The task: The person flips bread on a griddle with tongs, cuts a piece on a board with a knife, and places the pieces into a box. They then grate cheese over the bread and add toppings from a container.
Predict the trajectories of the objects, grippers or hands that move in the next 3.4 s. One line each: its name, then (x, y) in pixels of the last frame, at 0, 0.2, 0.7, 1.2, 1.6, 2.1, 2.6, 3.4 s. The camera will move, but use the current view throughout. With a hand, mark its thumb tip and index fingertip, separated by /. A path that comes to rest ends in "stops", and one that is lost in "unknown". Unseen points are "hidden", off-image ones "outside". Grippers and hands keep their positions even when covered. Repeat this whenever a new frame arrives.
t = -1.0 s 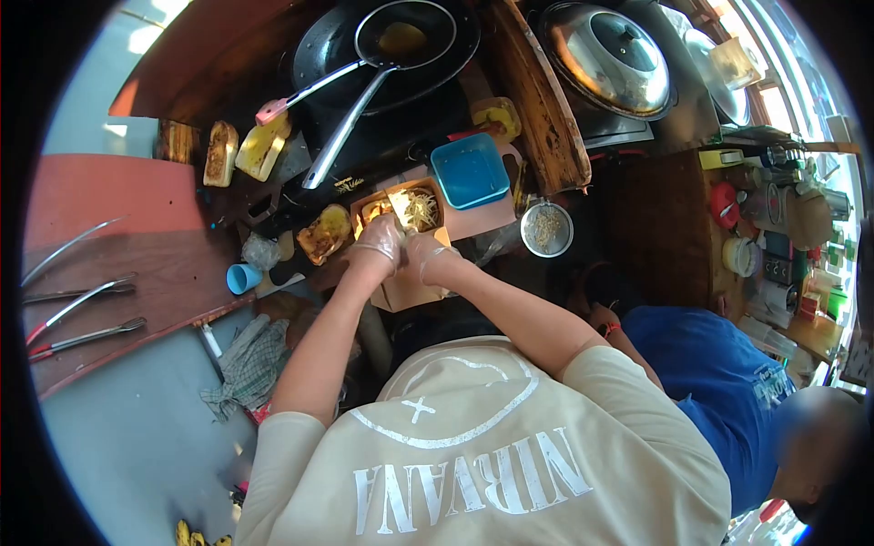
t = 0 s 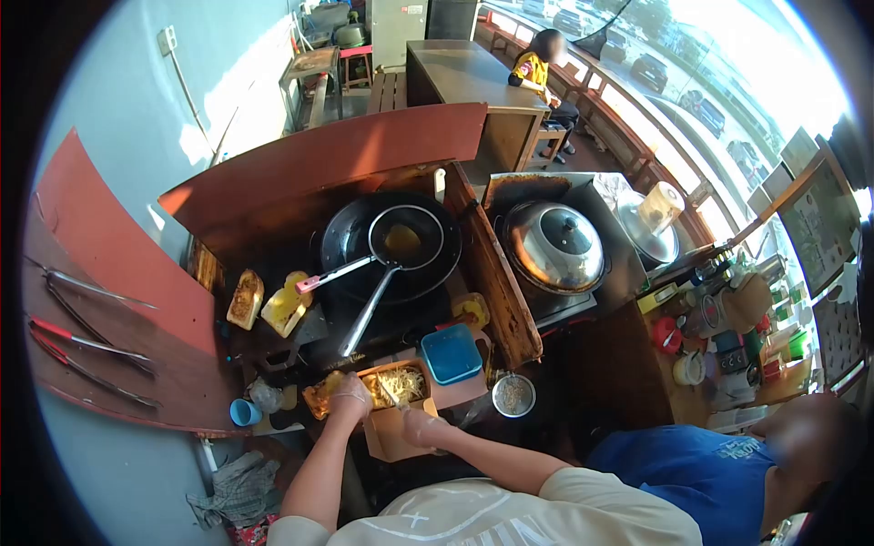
left hand: (365, 395)/(357, 385) (389, 411)/(366, 382) (390, 407)/(358, 378) (378, 399)/(353, 373) (369, 395)/(351, 360) (352, 377)/(337, 353) (345, 397)/(328, 372) (405, 402)/(415, 387)
right hand: (406, 434)/(409, 423) (393, 429)/(399, 421) (387, 428)/(393, 411) (392, 432)/(391, 425) (397, 427)/(396, 407) (399, 429)/(397, 411) (420, 430)/(423, 425) (441, 408)/(442, 401)

